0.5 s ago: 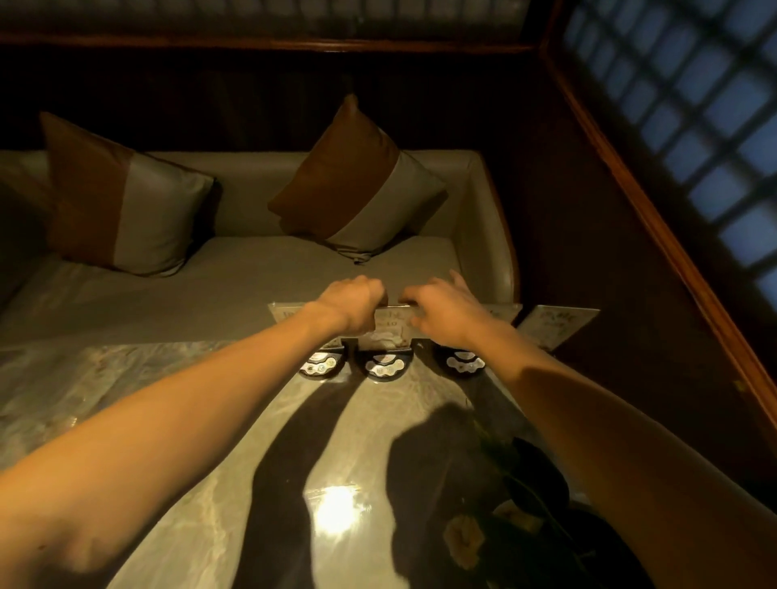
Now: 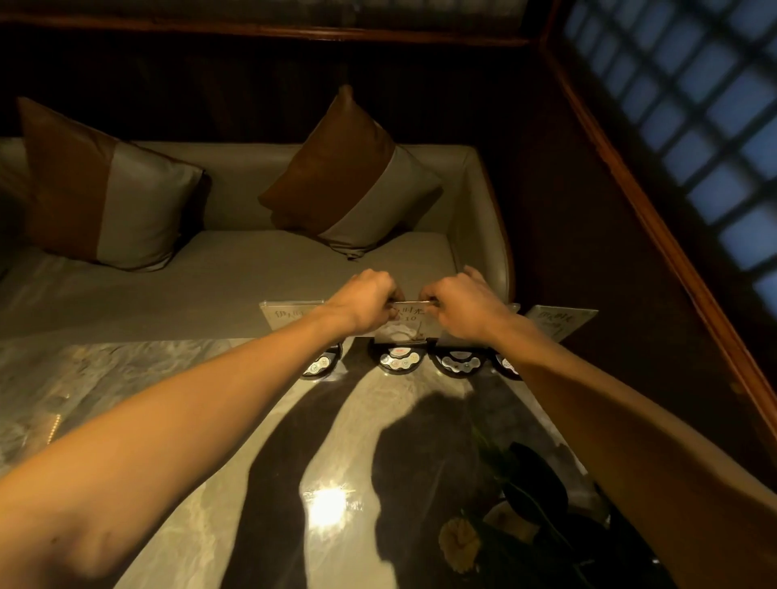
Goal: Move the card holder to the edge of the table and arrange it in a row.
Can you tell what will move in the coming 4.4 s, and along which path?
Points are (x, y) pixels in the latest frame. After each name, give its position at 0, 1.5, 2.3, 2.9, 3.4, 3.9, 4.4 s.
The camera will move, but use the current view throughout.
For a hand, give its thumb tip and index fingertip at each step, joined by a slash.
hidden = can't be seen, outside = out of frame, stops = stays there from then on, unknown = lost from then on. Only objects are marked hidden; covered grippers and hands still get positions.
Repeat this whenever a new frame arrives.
clear card holder with black button base: (311, 341) (311, 341) (311, 341) (306, 339) (300, 337) (328, 338) (327, 339)
left hand: (398, 311)/(402, 307) (394, 314)/(393, 308) (395, 313)/(396, 307) (310, 336)/(315, 302) (285, 313)/(287, 309) (312, 317)/(312, 315) (310, 316)/(305, 315)
right hand: (430, 306)/(421, 308) (432, 306)/(426, 308) (432, 310)/(427, 309) (355, 304)/(360, 276) (323, 307)/(321, 307) (350, 310)/(346, 310) (347, 309)/(348, 311)

